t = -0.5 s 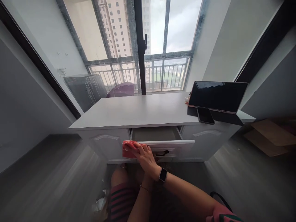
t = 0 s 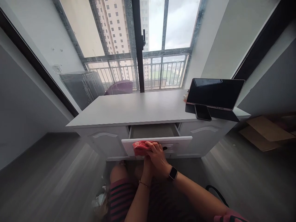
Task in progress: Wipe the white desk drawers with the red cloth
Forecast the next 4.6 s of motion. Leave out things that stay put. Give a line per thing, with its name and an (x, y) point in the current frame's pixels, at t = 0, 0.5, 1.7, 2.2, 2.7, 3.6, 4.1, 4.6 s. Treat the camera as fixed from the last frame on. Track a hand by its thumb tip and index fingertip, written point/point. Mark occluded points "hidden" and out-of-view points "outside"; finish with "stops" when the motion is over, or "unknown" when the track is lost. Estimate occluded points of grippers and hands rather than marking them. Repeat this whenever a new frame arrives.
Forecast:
red cloth: (141, 148) (182, 144) hidden (135, 145) (171, 141) (197, 146) (198, 153) (195, 154)
white drawer with black handle: hidden (157, 147) (158, 147) (158, 147) (156, 146) (156, 138) (154, 130) (154, 131)
right hand: (147, 151)/(142, 149) (183, 150)/(181, 144) unknown

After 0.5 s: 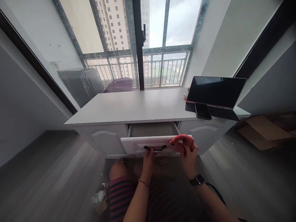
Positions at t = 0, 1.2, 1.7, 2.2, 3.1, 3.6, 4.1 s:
red cloth: (182, 142) hidden (134, 144) (170, 140) (197, 144) (197, 152) (194, 153)
white drawer with black handle: (156, 146) (157, 145) (157, 145) (155, 144) (155, 137) (154, 129) (153, 129)
left hand: (153, 148)/(153, 148) (139, 165)/(138, 163) unknown

